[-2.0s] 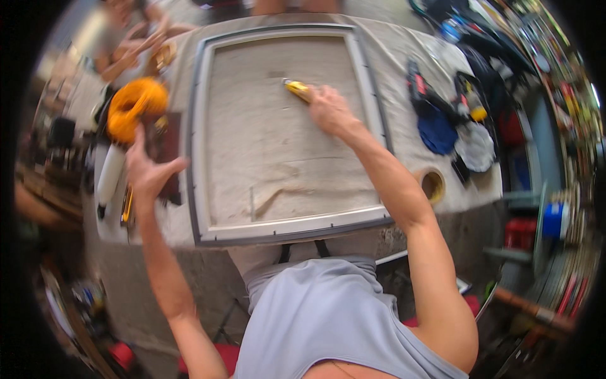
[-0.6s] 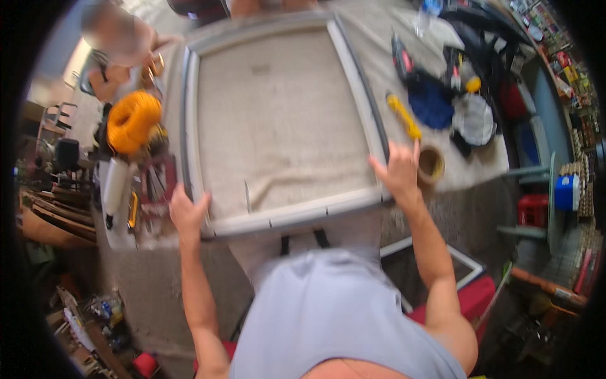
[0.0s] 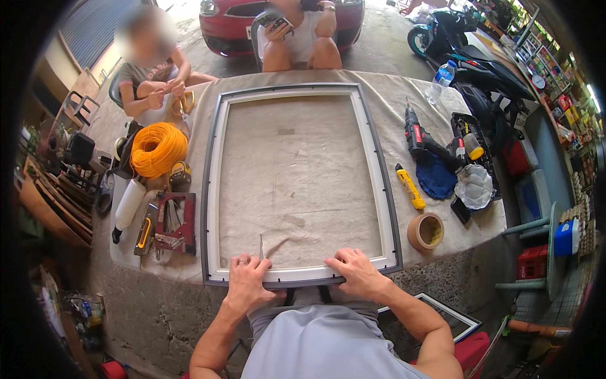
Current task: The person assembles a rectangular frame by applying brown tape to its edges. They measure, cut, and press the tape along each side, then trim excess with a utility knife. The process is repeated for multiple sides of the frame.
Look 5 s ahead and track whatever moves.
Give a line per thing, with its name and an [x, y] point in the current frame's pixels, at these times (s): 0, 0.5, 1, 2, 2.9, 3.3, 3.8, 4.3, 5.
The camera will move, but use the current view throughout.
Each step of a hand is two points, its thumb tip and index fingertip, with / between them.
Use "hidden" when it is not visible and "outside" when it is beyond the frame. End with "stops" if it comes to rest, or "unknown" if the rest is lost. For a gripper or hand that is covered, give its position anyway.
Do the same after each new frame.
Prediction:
roll of brown tape: [425, 232] [425, 232] [425, 232] [385, 214] [294, 271] [282, 297] [250, 283] [245, 283] [242, 280]
left hand: [284, 295]/[270, 268] [297, 319]/[297, 311] [303, 322]/[301, 309] [342, 292]/[309, 232] [260, 256]/[261, 258] [249, 286]/[241, 291] [216, 271]/[212, 275] [218, 272]/[213, 276] [217, 270]/[206, 270]
right hand: [337, 287]/[326, 262] [334, 291]/[329, 267] [335, 287]/[332, 265] [409, 253]/[397, 225] [322, 304]/[324, 277] [301, 314]/[306, 296] [245, 295]/[259, 287] [245, 297]/[257, 286] [243, 292]/[254, 281]

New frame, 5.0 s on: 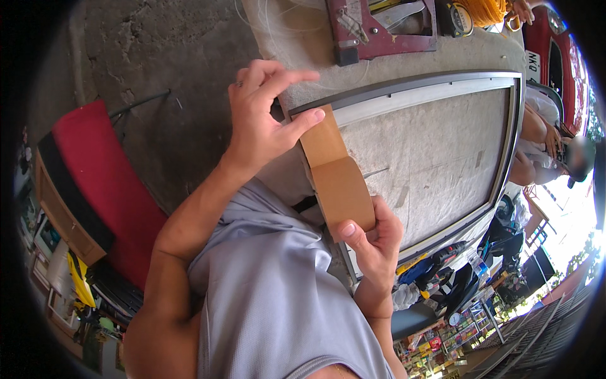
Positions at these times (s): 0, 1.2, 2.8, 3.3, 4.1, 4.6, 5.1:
roll of brown tape: [344, 197] [348, 198] [365, 298] stops
left hand: [322, 115]/[313, 93] [363, 70]/[339, 72] unknown
right hand: [336, 223]/[345, 211] [327, 233]/[343, 209] [360, 289]/[356, 285] [359, 283]/[353, 281] [357, 275]/[351, 277] [356, 274]/[351, 276] [361, 287]/[359, 271]

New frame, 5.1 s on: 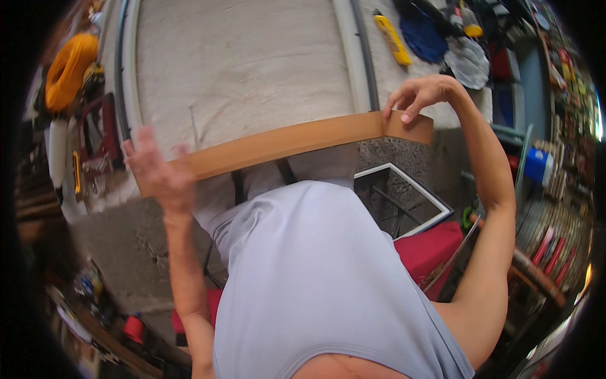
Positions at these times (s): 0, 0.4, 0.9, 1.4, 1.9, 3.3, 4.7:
yellow utility knife: [392, 39] [392, 39] [461, 88] [386, 148] [385, 150] [448, 136] [390, 153]
roll of brown tape: [410, 127] [411, 131] [411, 131] [411, 131] [411, 131] [412, 117] [416, 88]
left hand: [182, 142]/[148, 125] [377, 129]/[360, 105] [364, 116]/[353, 111] [364, 118]/[351, 112] [364, 118]/[353, 113] [370, 129]/[364, 104] [362, 115]/[353, 110]
right hand: [402, 126]/[386, 119] [386, 44]/[392, 28] [460, 88]/[452, 60] [376, 173]/[395, 147] [380, 177]/[390, 150] [430, 116]/[440, 127] [383, 171]/[397, 146]

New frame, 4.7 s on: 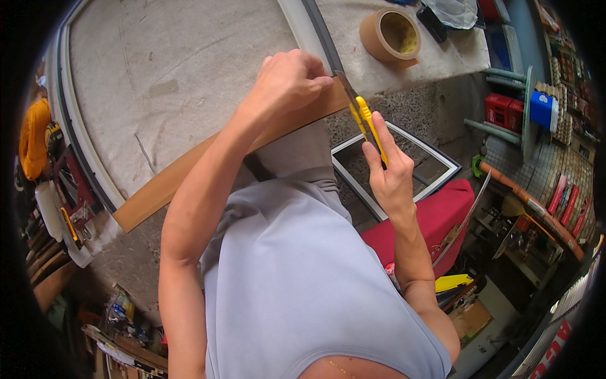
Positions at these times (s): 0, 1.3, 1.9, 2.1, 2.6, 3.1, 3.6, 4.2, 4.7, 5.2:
yellow utility knife: [367, 123] [394, 95] [381, 84] [382, 87] [377, 88] [373, 86] [218, 193] [147, 248] [158, 260] [202, 177]
left hand: [327, 82]/[316, 78] [137, 220]/[131, 219] [133, 227]/[128, 223] [135, 226]/[130, 222] [265, 169]/[251, 140] [348, 130]/[342, 98] [97, 141]/[102, 127] [144, 192]/[144, 180] [144, 191]/[144, 181] [125, 177]/[119, 162]
right hand: [365, 145]/[377, 111] [373, 104]/[400, 80] [363, 97]/[383, 72] [361, 98]/[382, 73] [353, 97]/[374, 76] [350, 97]/[371, 74] [231, 204]/[212, 153] [136, 268]/[139, 211] [149, 279]/[148, 226] [194, 185]/[191, 158]

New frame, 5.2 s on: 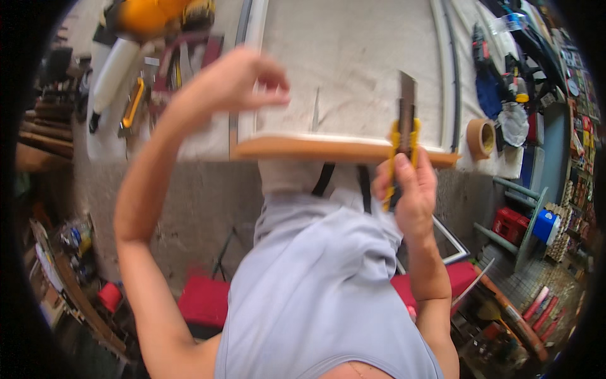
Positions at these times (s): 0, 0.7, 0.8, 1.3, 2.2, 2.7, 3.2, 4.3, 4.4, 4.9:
yellow utility knife: [401, 156] [414, 83] stops
left hand: [281, 110]/[278, 93] [350, 153]/[351, 148] [353, 152]/[353, 147] [349, 162]/[351, 152] [348, 164]/[352, 130] unknown
right hand: [394, 157]/[390, 140] [373, 150]/[374, 135] [373, 157]/[374, 145] [369, 162]/[370, 153] [360, 165]/[366, 156] [359, 168]/[364, 158] [361, 167]/[366, 157] [370, 169]/[376, 159] [371, 168]/[376, 160] [381, 167]/[385, 153]

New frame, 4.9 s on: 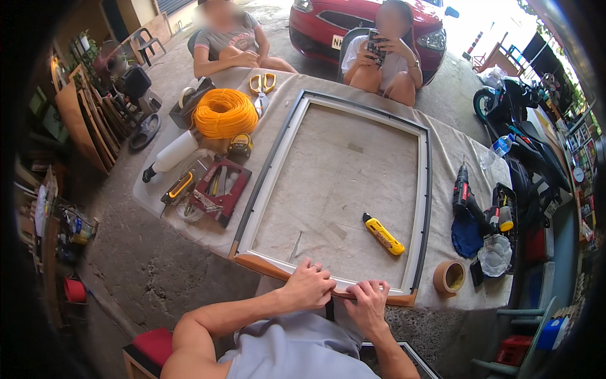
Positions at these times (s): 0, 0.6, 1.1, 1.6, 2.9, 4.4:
left hand: [326, 296]/[329, 288] [339, 296]/[340, 287] [337, 294]/[339, 286] [338, 294]/[343, 287] [363, 301]/[368, 292] [376, 303]/[380, 298]
right hand: [344, 300]/[348, 289] [346, 299]/[352, 290] [348, 301]/[352, 291] [352, 300]/[356, 293] [370, 304]/[373, 296] [392, 307]/[397, 298]

